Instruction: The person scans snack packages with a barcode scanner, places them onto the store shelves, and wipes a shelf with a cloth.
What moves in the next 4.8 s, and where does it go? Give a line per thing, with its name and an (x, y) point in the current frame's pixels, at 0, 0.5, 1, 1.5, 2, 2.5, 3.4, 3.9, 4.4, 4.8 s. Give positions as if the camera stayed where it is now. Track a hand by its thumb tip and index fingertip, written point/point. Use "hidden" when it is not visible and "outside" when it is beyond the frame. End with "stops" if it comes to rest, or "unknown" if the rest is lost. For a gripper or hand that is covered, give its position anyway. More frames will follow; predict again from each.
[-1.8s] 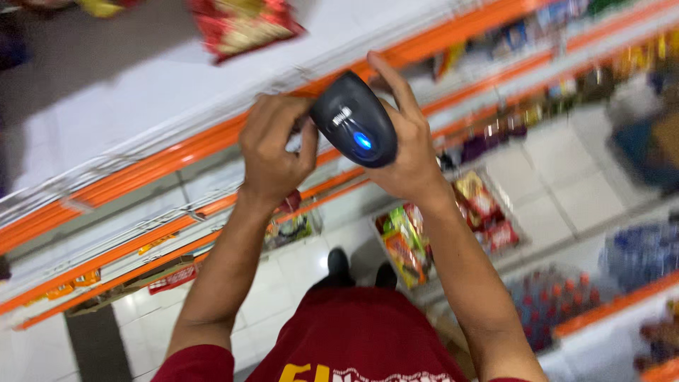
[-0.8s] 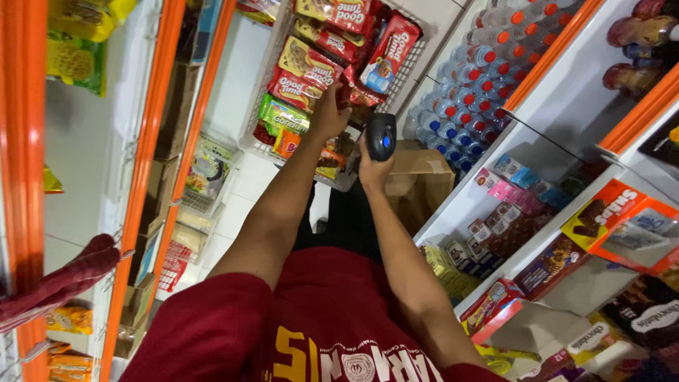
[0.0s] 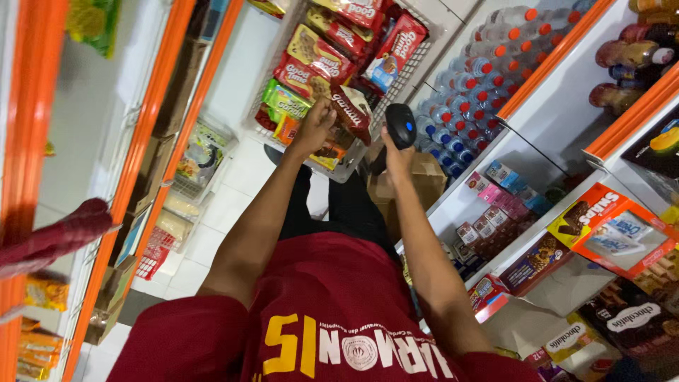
black barcode scanner: (400, 125) (400, 122) (379, 156) (361, 164) (384, 161) (344, 218) (203, 243) outside hidden hidden
red Garuda peanut bag: (352, 110) (331, 121) (287, 157) (286, 182) (273, 182) (217, 204) (109, 275) outside hidden hidden
left hand: (336, 112)/(335, 111) (282, 121)/(306, 101) (294, 171)/(277, 137) (293, 199)/(223, 155) (309, 230)/(232, 185) (281, 230)/(204, 193) (137, 319)/(43, 326) outside unknown
right hand: (384, 130)/(390, 125) (366, 139)/(378, 120) (343, 179)/(356, 155) (331, 187)/(339, 172) (338, 180)/(355, 157) (322, 242)/(327, 219) (175, 274)/(163, 239) outside unknown

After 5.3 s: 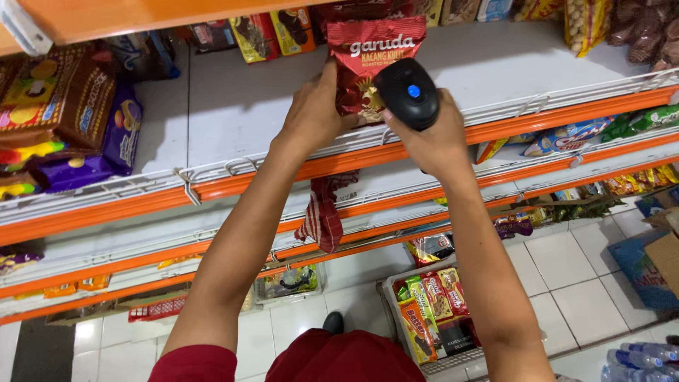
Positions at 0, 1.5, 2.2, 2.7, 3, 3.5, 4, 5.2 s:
black barcode scanner: (406, 93) (460, 322) (476, 318) (494, 322) (503, 313) (486, 294) (502, 300) (376, 287)
orange and yellow Better biscuit pack: (417, 329) (417, 329) (429, 311) (447, 303) (446, 296) (444, 279) (415, 265) (333, 246)
left hand: (362, 121)/(340, 67) (412, 311)/(416, 292) (445, 297)/(431, 272) (456, 284)/(444, 270) (453, 280)/(446, 258) (454, 290)/(442, 267) (422, 281)/(407, 263) (330, 260)/(327, 249)
right hand: (387, 113)/(410, 99) (451, 323)/(451, 325) (467, 317)/(464, 318) (484, 320)/(483, 319) (489, 314)/(491, 308) (456, 301)/(469, 289) (481, 301)/(480, 294) (359, 305)/(361, 296)

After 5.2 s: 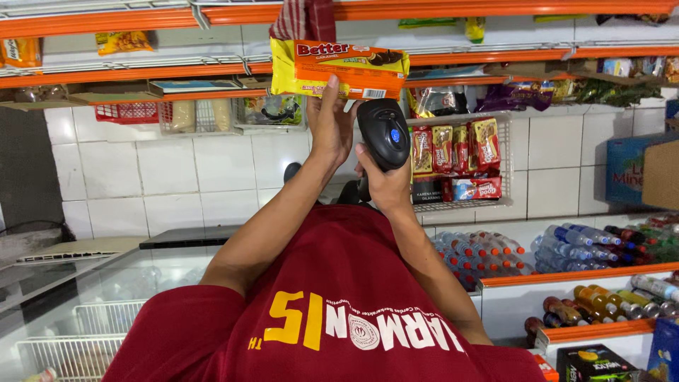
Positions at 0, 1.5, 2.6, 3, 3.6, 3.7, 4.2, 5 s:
black barcode scanner: (384, 133) outside outside outside (450, 161) (450, 176) (432, 169) (456, 167)
orange and yellow Better biscuit pack: (339, 70) outside outside outside hidden hidden hidden hidden
left hand: (332, 84)/(331, 71) outside outside outside (416, 163)/(424, 152) (403, 175)/(414, 162) (394, 174)/(406, 167) (420, 167)/(410, 157)
right hand: (358, 149)/(363, 140) outside outside outside (436, 160)/(445, 158) (435, 174)/(440, 174) (422, 179)/(436, 175) (440, 174)/(454, 167)

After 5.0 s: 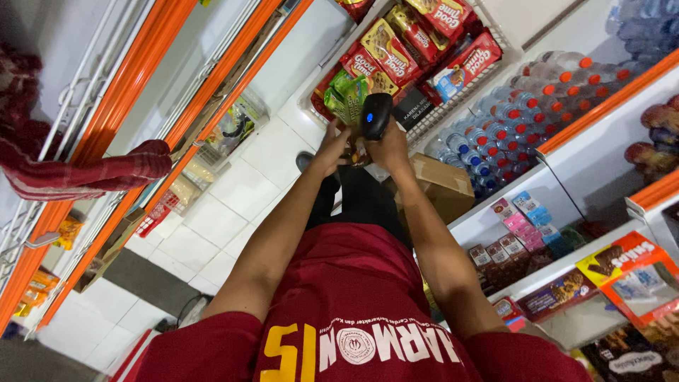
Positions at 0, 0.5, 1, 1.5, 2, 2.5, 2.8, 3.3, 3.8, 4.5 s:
black barcode scanner: (376, 116) (399, 129) (316, 139) (242, 180) (183, 278) (179, 287) (191, 262) (188, 204) outside outside
green Sari Gandum biscuit packs: (351, 108) (344, 143) (261, 169) (194, 171) (186, 175) (185, 176) (180, 175) (181, 224) outside outside
left hand: (349, 130)/(338, 121) (316, 147)/(347, 162) (161, 217)/(222, 186) (163, 242)/(144, 224) (165, 254)/(136, 235) (164, 255)/(133, 237) (164, 254)/(129, 242) (147, 338)/(109, 348) outside outside
right hand: (364, 137)/(374, 118) (370, 144)/(381, 128) (275, 168)/(293, 144) (222, 201)/(230, 184) (183, 304)/(193, 291) (179, 314)/(186, 299) (187, 287)/(195, 273) (154, 226)/(179, 181) outside outside

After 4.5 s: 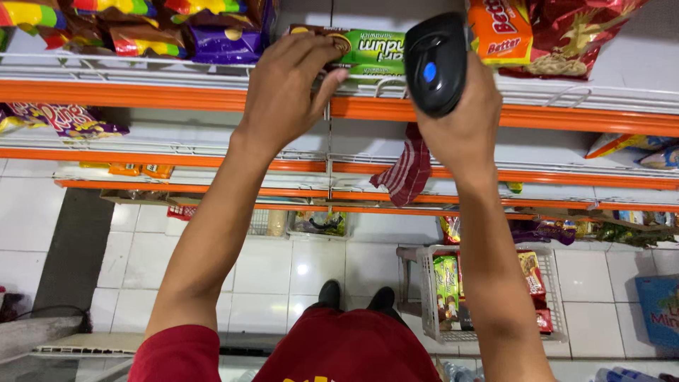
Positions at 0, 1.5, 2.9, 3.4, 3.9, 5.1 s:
black barcode scanner: (436, 64) (492, 264) (492, 318) (518, 316) (529, 329) (581, 345)
green Sari Gandum biscuit packs: (447, 286) (447, 286) (470, 285) (488, 304) (481, 299) (511, 261)
left hand: (345, 74)/(336, 50) (464, 261)/(467, 256) (470, 276)/(467, 260) (491, 288)/(489, 275) (489, 308)/(483, 280) (519, 268)/(508, 249)
right hand: (416, 85)/(441, 60) (471, 267)/(477, 263) (480, 318)/(475, 315) (503, 316)/(505, 313) (508, 321)/(509, 316) (556, 334)/(559, 330)

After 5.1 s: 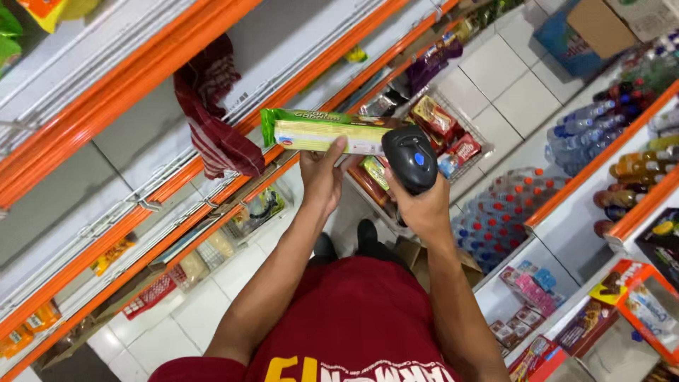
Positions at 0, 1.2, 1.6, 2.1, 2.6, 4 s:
black barcode scanner: (410, 159) (312, 110) (89, 130) outside outside (313, 181)
green Sari Gandum biscuit packs: (334, 133) (191, 229) outside outside outside hidden
left hand: (339, 135)/(326, 124) (238, 210)/(181, 214) outside outside outside (260, 205)/(260, 201)
right hand: (386, 168)/(390, 161) (288, 144)/(290, 117) (83, 189)/(58, 145) outside outside (299, 198)/(304, 189)

